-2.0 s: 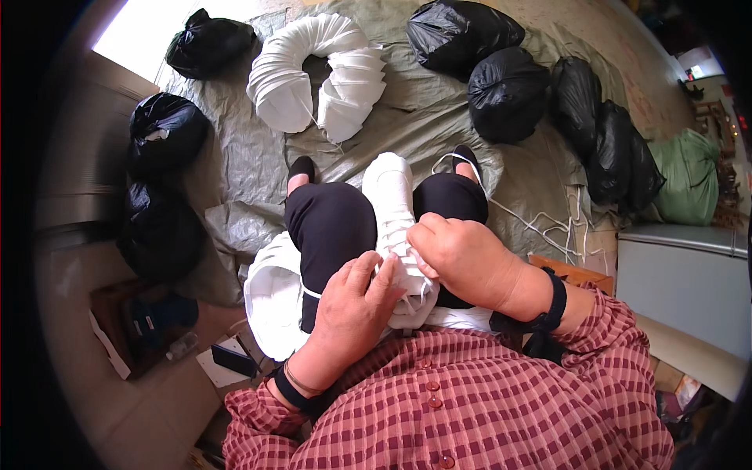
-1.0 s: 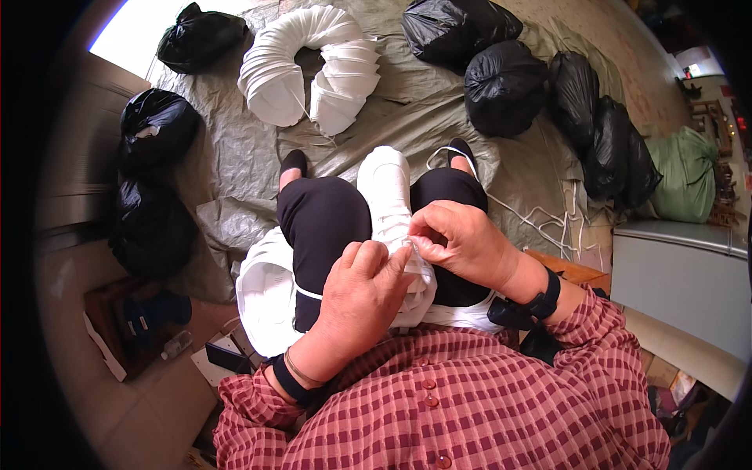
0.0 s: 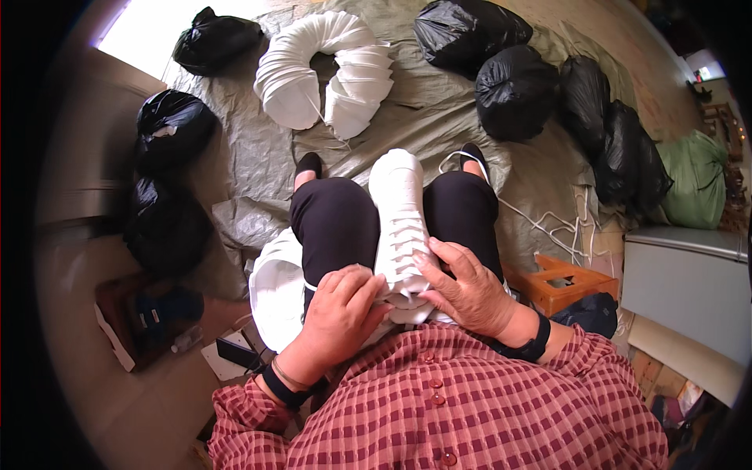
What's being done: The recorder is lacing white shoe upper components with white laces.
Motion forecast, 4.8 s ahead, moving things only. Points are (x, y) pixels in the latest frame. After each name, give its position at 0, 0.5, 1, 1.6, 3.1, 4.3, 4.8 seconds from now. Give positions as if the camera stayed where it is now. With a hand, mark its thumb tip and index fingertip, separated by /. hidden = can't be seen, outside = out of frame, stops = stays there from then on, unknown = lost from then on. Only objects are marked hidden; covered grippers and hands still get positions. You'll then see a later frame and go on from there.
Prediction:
white shoe upper: (276, 294) (276, 294) (277, 273) (235, 271) (411, 255) (423, 251) (414, 239)
left hand: (380, 304)/(382, 275) (284, 314)/(301, 333) (274, 314)/(277, 313) (382, 377)/(407, 360) (369, 293)/(365, 278) (409, 312)/(413, 283) (398, 307)/(404, 289)
right hand: (425, 295)/(416, 262) (369, 353)/(353, 324) (344, 382)/(318, 359) (346, 324)/(330, 308) (426, 317)/(429, 305) (428, 351)/(425, 345) (415, 282)/(447, 230)

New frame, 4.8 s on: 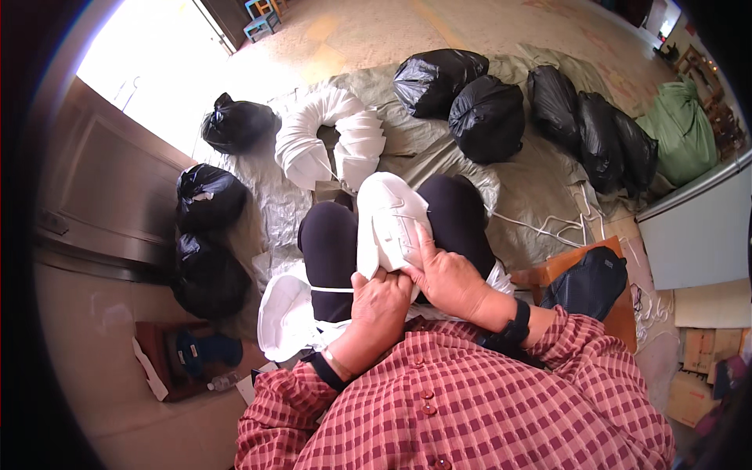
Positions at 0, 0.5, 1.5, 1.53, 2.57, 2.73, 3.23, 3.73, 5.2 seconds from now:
white shoelace: hidden hidden (438, 294) (438, 290) (398, 171) (355, 212) (349, 219) (344, 208) (350, 195)
left hand: (401, 301)/(402, 282) (380, 308)/(372, 277) (423, 290)/(424, 283) (425, 282)/(425, 275) (321, 218)/(327, 210) (340, 257)/(340, 243) (332, 293)/(339, 281) (385, 240)/(417, 254) (177, 244)/(191, 232)
right hand: (406, 270)/(425, 223) (425, 285)/(431, 239) (447, 306)/(448, 323) (448, 308)/(448, 335) (522, 169)/(520, 171) (447, 241)/(457, 224) (433, 231)/(428, 225) (415, 208)/(412, 209) (602, 89)/(600, 83)

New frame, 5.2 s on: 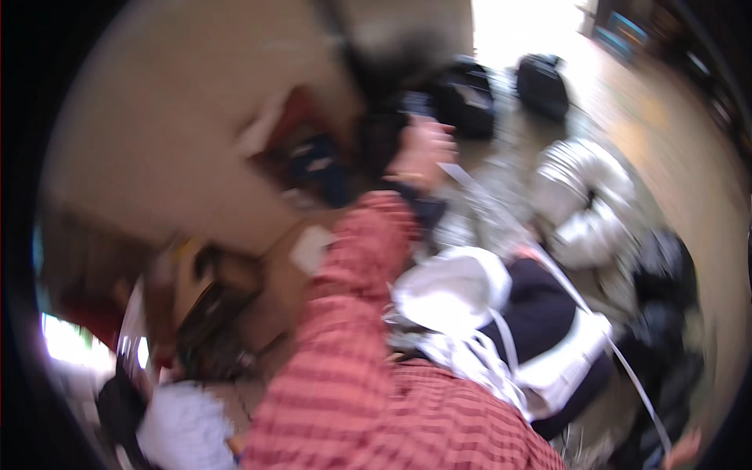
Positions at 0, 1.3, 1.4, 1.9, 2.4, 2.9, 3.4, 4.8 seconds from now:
white shoelace: (570, 288) (576, 340) (575, 339) (586, 344) (585, 345) (586, 347) (599, 352) (581, 338)
left hand: (441, 105)/(464, 121) (555, 338)/(551, 338) (556, 339)/(551, 338) (568, 342)/(568, 335) (567, 359)/(567, 351) (559, 355)/(566, 349) (541, 394)/(536, 388) (554, 342)/(548, 344)
right hand: (678, 417)/(682, 413) (577, 369)/(582, 362) (577, 370)/(581, 361) (564, 372)/(586, 357) (571, 366)/(575, 365) (572, 367)/(574, 363) (559, 364)/(573, 355) (557, 353)/(567, 348)

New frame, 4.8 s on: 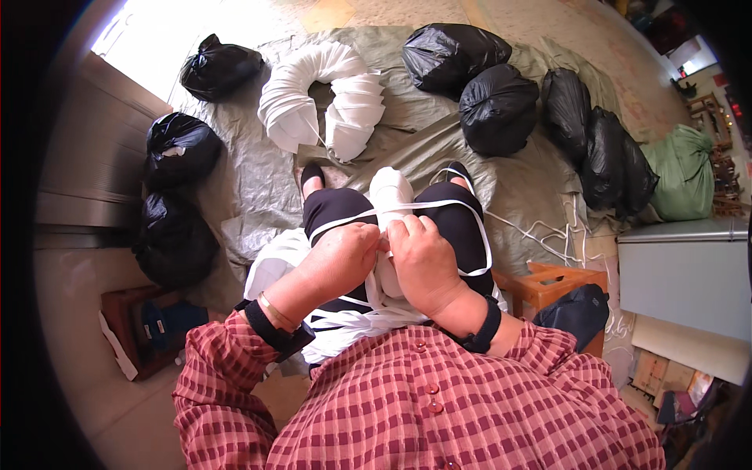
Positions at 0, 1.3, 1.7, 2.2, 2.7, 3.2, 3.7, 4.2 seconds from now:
white shoe upper: (391, 241) (410, 245) (410, 245) (410, 245) (410, 245) (410, 245) (402, 247) (395, 234)
white shoelace: (399, 208) (422, 208) (425, 204) (409, 198) (401, 202) (402, 208) (263, 184) (214, 275)
left hand: (375, 246)/(375, 250) (413, 219)/(406, 202) (417, 213)/(414, 197) (409, 210)/(410, 196) (400, 208)/(406, 193) (397, 209)/(406, 197) unknown
right hand: (394, 245)/(394, 233) (416, 205)/(412, 182) (416, 209)/(412, 191) (413, 220)/(416, 199) (412, 226)/(406, 207) (413, 228)/(405, 212) (384, 256)/(376, 182) (382, 298)/(380, 289)

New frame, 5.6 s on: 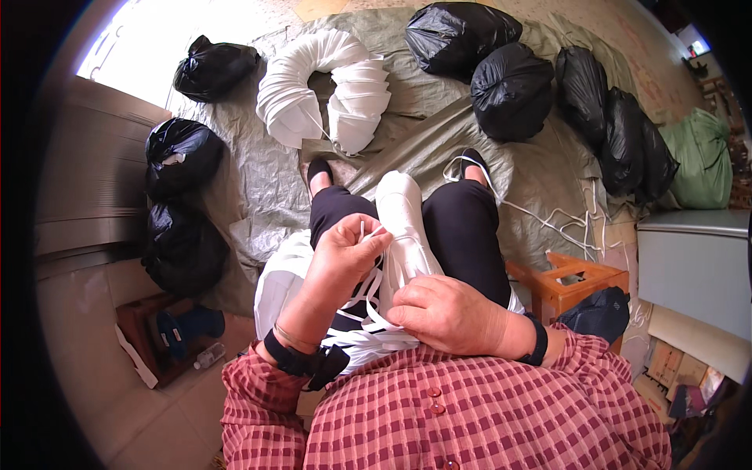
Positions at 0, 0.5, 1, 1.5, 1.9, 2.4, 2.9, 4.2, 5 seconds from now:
white shoe upper: (405, 239) (406, 239) (407, 239) (410, 255) stops
white shoelace: (370, 286) (371, 294) (378, 299) (380, 307) (433, 234) (415, 249) (392, 256) (406, 252) (416, 244)
left hand: (386, 232)/(381, 232) (404, 249)/(384, 254) (381, 243)/(381, 237) (380, 238)/(374, 251) (346, 256)/(336, 251) (237, 273)/(243, 283) (122, 255)/(129, 239) (368, 269)/(369, 261) (383, 257)/(379, 257)
right hand: (407, 328)/(395, 318) (409, 330)/(396, 319) (409, 331)/(394, 320) (426, 370)/(424, 362) (552, 164)/(504, 197) (657, 195)/(652, 197) (660, 151)/(653, 143) (429, 259)/(430, 246) (441, 268)/(439, 250)

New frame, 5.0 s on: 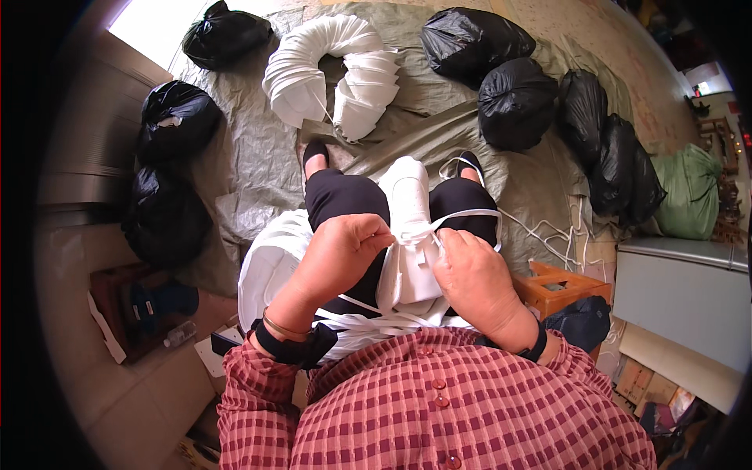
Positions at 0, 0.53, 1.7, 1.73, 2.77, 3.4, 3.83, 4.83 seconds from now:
white shoe upper: (410, 241) (410, 241) (411, 237) (410, 236) (420, 223) (415, 241) (411, 229) (409, 229)
white shoelace: (421, 231) (421, 230) (474, 211) (484, 212) (419, 233) (382, 263) (353, 288) (387, 286)
left hand: (386, 241)/(381, 241) (384, 234)/(377, 238) (378, 260)/(383, 251) (373, 262)/(380, 254) (415, 245)/(411, 243) unknown
right hand: (442, 258)/(442, 240) (440, 260)/(442, 240) (435, 250)/(427, 239) (436, 250)/(429, 240) (424, 245)/(434, 231) (410, 255)/(400, 189) (398, 308)/(388, 307) (423, 320)/(427, 327)

